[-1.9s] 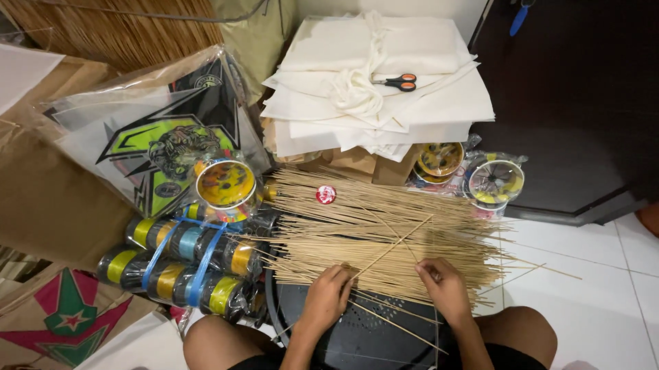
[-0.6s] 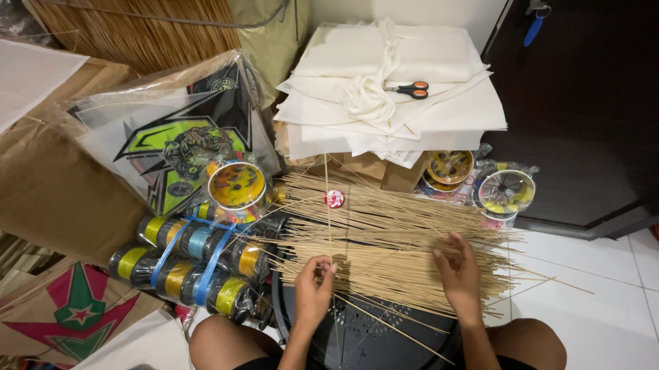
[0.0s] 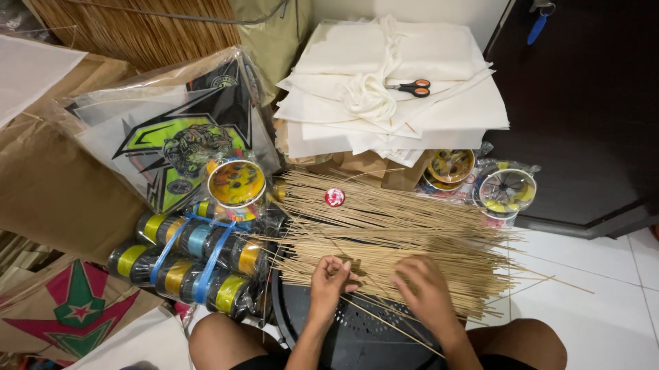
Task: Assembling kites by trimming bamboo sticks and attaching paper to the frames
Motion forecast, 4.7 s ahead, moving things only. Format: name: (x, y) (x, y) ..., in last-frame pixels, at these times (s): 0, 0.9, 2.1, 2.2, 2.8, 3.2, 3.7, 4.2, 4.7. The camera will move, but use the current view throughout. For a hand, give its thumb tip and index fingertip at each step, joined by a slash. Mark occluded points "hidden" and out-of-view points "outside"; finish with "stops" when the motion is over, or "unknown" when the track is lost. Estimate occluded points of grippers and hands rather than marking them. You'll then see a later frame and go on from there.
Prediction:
bamboo kite frame: (335, 238) (361, 256) (350, 243) (354, 237) (351, 236) stops
bundle of white cloth strips: (371, 91) (371, 91) (371, 91) (371, 91) (371, 91) (399, 58) (398, 55) (375, 57) (334, 60)
left hand: (348, 265)/(345, 266) (370, 277)/(370, 270) (352, 252)/(354, 246) (354, 227)/(356, 220) (392, 82)/(386, 62) (395, 73)/(383, 44) (407, 23)/(402, 15) (383, 42)/(373, 28) (335, 89)/(332, 82)
right hand: (392, 281)/(392, 269) (405, 288)/(401, 280) (415, 284)/(416, 273) (414, 270)/(414, 263) (413, 79)/(412, 71) (408, 64)/(406, 51) (392, 54)/(398, 15) (376, 60)/(377, 48) (338, 56)/(348, 24)

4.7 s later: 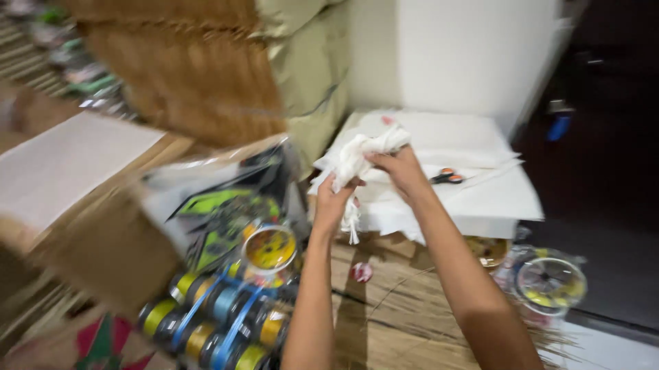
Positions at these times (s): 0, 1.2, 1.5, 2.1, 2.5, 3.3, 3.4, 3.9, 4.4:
bundle of white cloth strips: (358, 159) (206, 299) stops
orange and black scissors: (443, 177) (443, 177) (443, 177) (425, 178) (323, 265) (230, 314) (232, 317) (227, 320) (223, 323)
small red and white thread spool: (361, 272) (361, 272) (361, 272) (361, 272) (361, 272) (291, 298) (274, 306) (245, 302) (245, 302)
left hand: (359, 180)/(356, 173) (242, 253)/(204, 253) (321, 216)/(304, 197) (387, 217)/(373, 193) (339, 275)/(327, 247) (236, 308)/(223, 304) (245, 303)/(248, 298) (235, 310)/(232, 308) (301, 249)/(302, 242)
right hand: (362, 155)/(372, 128) (361, 239)/(355, 224) (414, 218)/(401, 201) (418, 185)/(413, 175) (334, 263)/(329, 250) (284, 313)/(278, 289) (265, 323)/(260, 298) (258, 329)/(257, 296) (339, 277)/(334, 264)

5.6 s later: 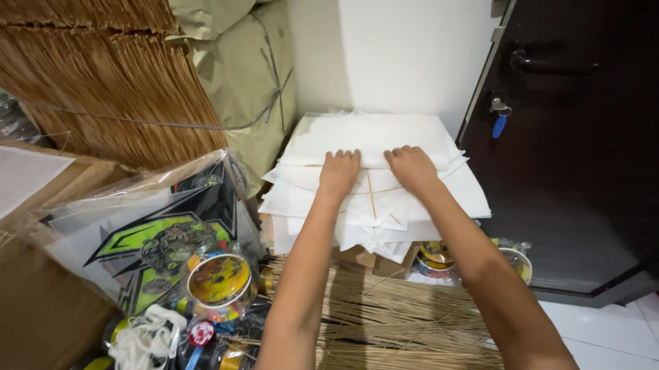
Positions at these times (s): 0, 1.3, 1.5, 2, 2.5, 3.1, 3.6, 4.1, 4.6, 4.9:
folded stack of white paper: (367, 141) (369, 141) (369, 142) (366, 150) (370, 156) (371, 157) (371, 157) (374, 158) stops
left hand: (353, 168)/(357, 152) (318, 167)/(322, 166) (316, 168)/(320, 167) (298, 174)/(308, 169) (299, 178)/(292, 169) (295, 186)/(290, 174) (294, 185)/(286, 171) (301, 181)/(290, 168) (293, 170)/(286, 159) (298, 173)/(286, 160)
right hand: (393, 164)/(387, 153) (441, 160)/(436, 153) (419, 167)/(410, 149) (407, 175)/(403, 164) (392, 184)/(390, 177) (386, 187)/(382, 180) (386, 185)/(382, 181) (379, 188)/(377, 184) stops

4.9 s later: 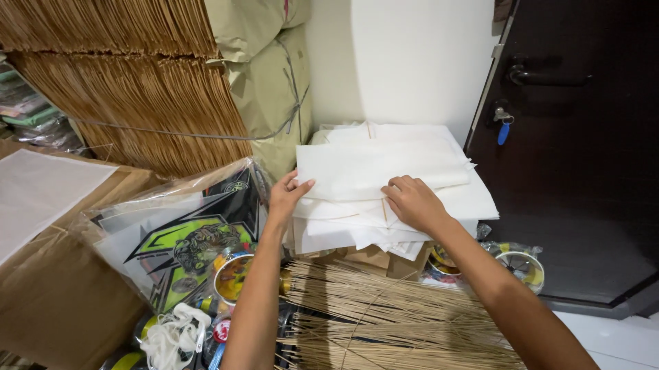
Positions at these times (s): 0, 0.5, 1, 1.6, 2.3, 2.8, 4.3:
translucent white paper sheet: (376, 172) (373, 173) (385, 200) (412, 224) (405, 228) (401, 229) (410, 271)
left hand: (312, 182)/(300, 170) (327, 209)/(321, 197) (297, 201)/(332, 207) (372, 189)/(381, 176) (372, 184)/(382, 176) (376, 180)/(383, 174) (401, 235)/(400, 215)
right hand: (389, 200)/(385, 192) (385, 183)/(386, 149) (393, 201)/(391, 201) (406, 255)/(391, 238) (410, 261)/(395, 242) (408, 262)/(395, 244) (409, 329)/(401, 307)

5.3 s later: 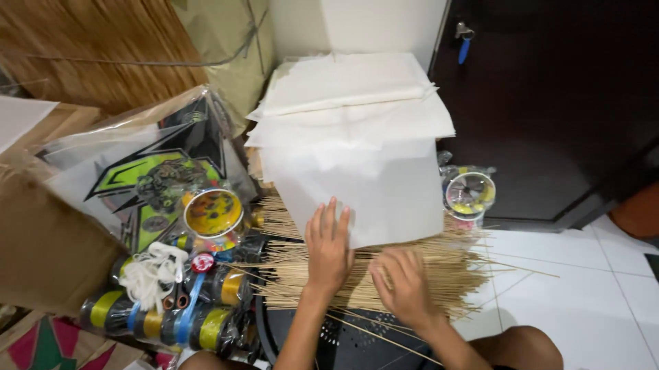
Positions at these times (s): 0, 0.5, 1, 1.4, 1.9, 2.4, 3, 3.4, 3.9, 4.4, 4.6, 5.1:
bamboo kite frame: hidden (355, 284) (364, 268) (435, 269) (518, 227) (541, 165) (446, 133) (388, 97) (357, 89) (360, 97) (375, 114) (375, 114)
translucent white paper sheet: (353, 187) (350, 187) (350, 183) (351, 183) (348, 183) (346, 188) (344, 195) (342, 210) (344, 229) (352, 236) (351, 241) (346, 240)
left hand: (341, 241)/(346, 208) (341, 253)/(350, 226) (357, 264)/(346, 227) (361, 256)/(354, 230) (349, 235)/(362, 238) (321, 241)/(321, 240) (325, 261)/(330, 262) (323, 291)/(326, 288) (329, 323)/(329, 309) (317, 333)/(315, 315) (321, 338)/(318, 318) (300, 326)/(308, 308)
right hand: (371, 270)/(373, 263) (376, 292)/(377, 285) (399, 280)/(399, 282) (467, 277)/(467, 279) (579, 272)/(570, 271) (574, 244)/(576, 242) (470, 187)/(459, 182) (425, 149)/(420, 146) (392, 111)/(390, 108) (377, 119)/(375, 106) (492, 168)/(505, 161) (412, 244)/(407, 230)

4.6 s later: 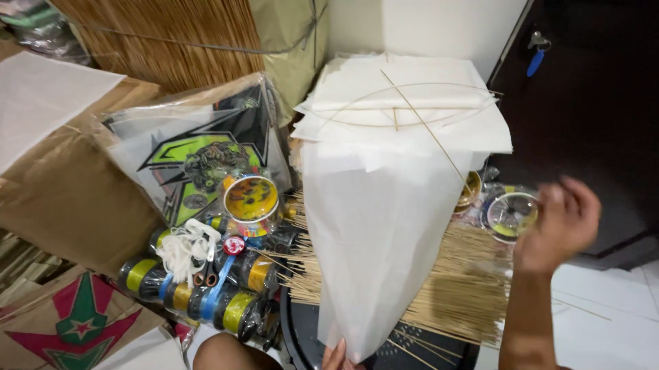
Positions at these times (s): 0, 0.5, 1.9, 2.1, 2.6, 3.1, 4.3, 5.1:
translucent white paper sheet: (378, 245) (375, 242) (390, 292) (391, 289) (390, 287) (387, 286) (400, 280) (396, 282)
left hand: (337, 337)/(336, 317) (320, 322)/(328, 305) (312, 269)/(294, 280) (313, 261)/(300, 272) (318, 260)/(315, 256) (314, 254)/(308, 260) (324, 237)/(312, 220) (386, 271)/(381, 240)
right hand: (552, 188)/(568, 183) (444, 256)/(439, 242) (477, 313)/(477, 324) (478, 309)/(480, 324) (485, 293)/(481, 293) (472, 286)/(477, 273) (481, 259)/(496, 241) (392, 267)/(397, 242)

